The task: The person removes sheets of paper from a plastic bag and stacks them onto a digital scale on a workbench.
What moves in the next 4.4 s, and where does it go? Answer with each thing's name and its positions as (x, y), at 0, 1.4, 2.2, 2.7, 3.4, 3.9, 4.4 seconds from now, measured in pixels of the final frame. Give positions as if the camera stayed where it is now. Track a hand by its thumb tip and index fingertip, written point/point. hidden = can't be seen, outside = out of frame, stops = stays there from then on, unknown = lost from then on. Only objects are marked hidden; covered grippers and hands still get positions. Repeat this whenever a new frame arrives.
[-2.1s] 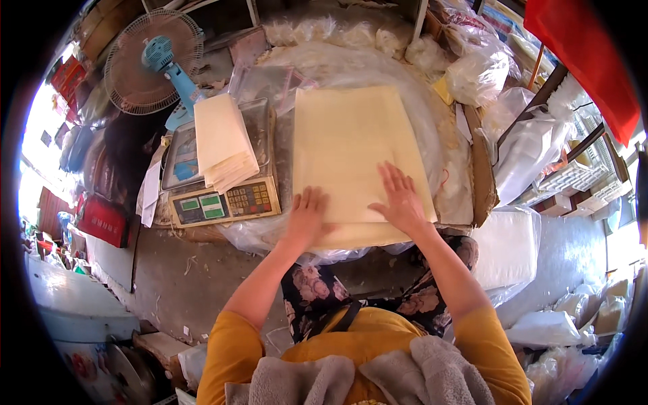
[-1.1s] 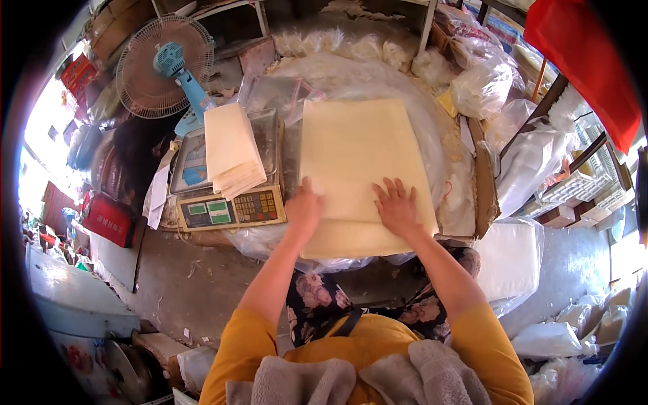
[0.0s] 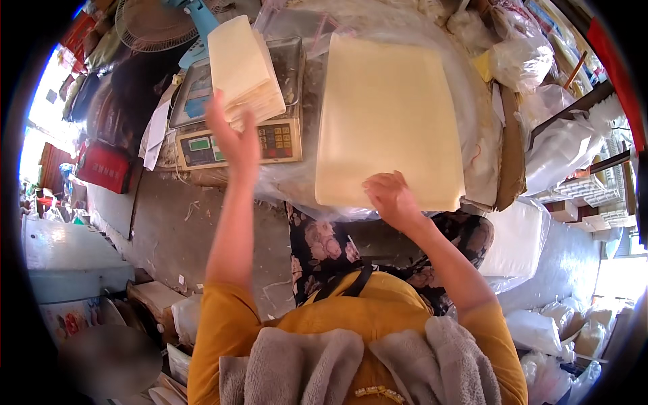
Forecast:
cream paper sheet: (388, 122) (400, 142) (383, 133) (388, 137) (374, 146) (374, 136) (384, 148)
left hand: (250, 109)/(225, 94) (347, 178)/(342, 160) (323, 130)/(315, 115) (358, 183)/(352, 149) (326, 162)/(312, 134) (357, 178)/(357, 144) (344, 146)/(335, 137)
right hand: (376, 194)/(373, 185) (407, 216)/(397, 198) (440, 137)/(449, 124) (408, 157)/(416, 133) (410, 189)/(405, 175) (409, 161)/(426, 139) (425, 173)/(427, 164)

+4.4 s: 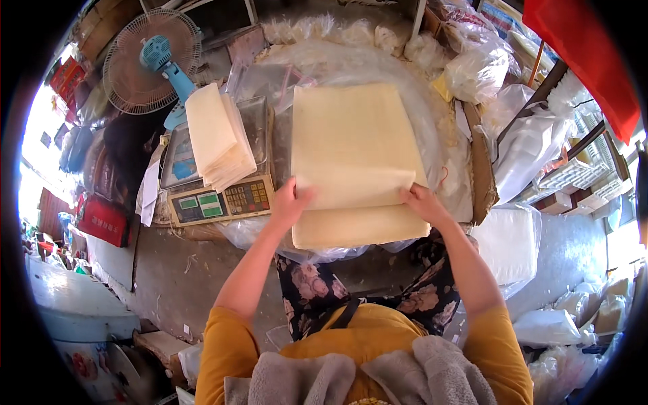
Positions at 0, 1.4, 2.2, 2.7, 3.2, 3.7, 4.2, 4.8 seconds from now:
cream paper sheet: (352, 188) (356, 195) (372, 202) (277, 116) (233, 131) (227, 134) (215, 133) (215, 133)
cream paper sheet: hidden hidden hidden (340, 150) (340, 150) (340, 150) (353, 164) (353, 164)
left hand: (314, 193)/(307, 185) (344, 190)/(331, 171) (353, 195)/(340, 178) (180, 140)/(174, 130) (197, 103)/(204, 101) (196, 124)/(175, 116) (299, 233)/(285, 211) (306, 242)/(282, 218)

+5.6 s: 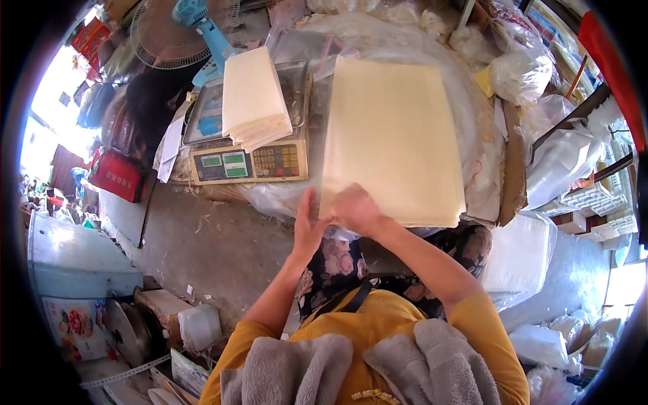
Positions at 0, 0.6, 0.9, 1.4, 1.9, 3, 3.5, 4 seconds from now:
cream paper sheet: (393, 142) (389, 140) (390, 140) (393, 134) (400, 125) (397, 156) (390, 149) (389, 147)
right hand: (338, 211)/(341, 208) (331, 214)/(338, 210) (350, 190)/(352, 193) (382, 172)/(382, 165) (409, 153)/(399, 145) (475, 215)/(459, 199) (441, 172)/(447, 164) (407, 179)/(410, 159)

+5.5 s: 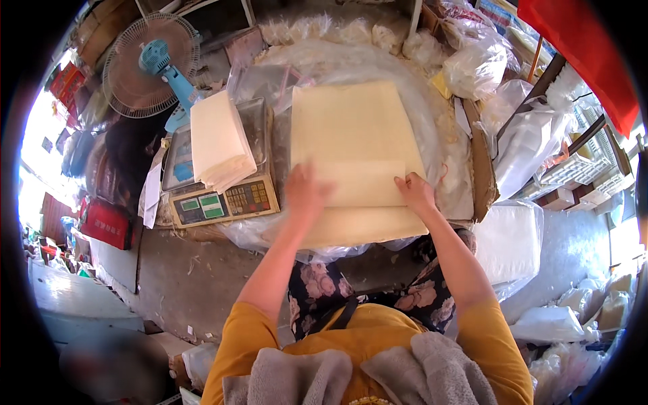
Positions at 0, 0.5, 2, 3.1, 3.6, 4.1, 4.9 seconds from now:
cream paper sheet: (356, 183) (346, 202) (211, 128) stops
cream paper sheet: hidden hidden (361, 139) (358, 166) (356, 175) (329, 188) (351, 186)
left hand: (331, 185)/(312, 167) (334, 199)/(309, 181) (351, 227)/(349, 201) (308, 192)/(293, 180) (327, 217)/(323, 193) (293, 200)/(264, 179) (318, 219)/(313, 201)
right hand: (395, 183)/(404, 180) (368, 206)/(369, 192) (389, 165)/(383, 153) (415, 199)/(417, 188) (383, 201)/(384, 179) (373, 213)/(358, 200) (392, 226)/(389, 190)

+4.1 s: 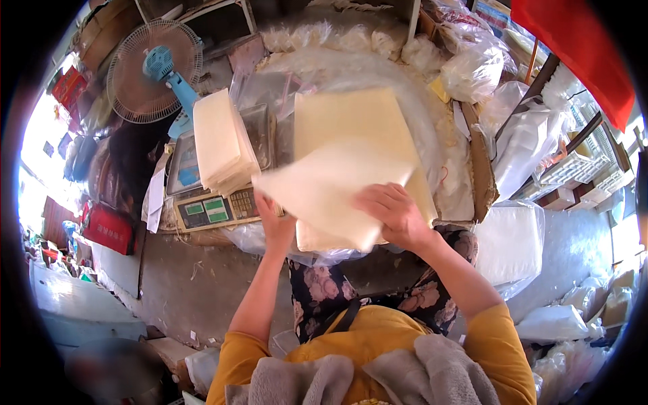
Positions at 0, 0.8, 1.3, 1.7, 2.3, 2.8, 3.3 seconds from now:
cream paper sheet: (334, 190) (355, 189) (354, 190) (363, 203) (209, 118) (220, 132) (215, 131)
left hand: (298, 203)/(270, 182) (322, 222)/(317, 205) (340, 192)/(329, 171) (347, 204)/(334, 189) (202, 139)/(187, 122) (220, 150)/(220, 132) (321, 224)/(329, 211)
right hand: (377, 215)/(362, 203) (396, 229)/(392, 193) (390, 184)/(398, 170) (395, 190)/(406, 173) (346, 206)/(343, 192) (345, 232)/(344, 230) (346, 204)/(351, 194)

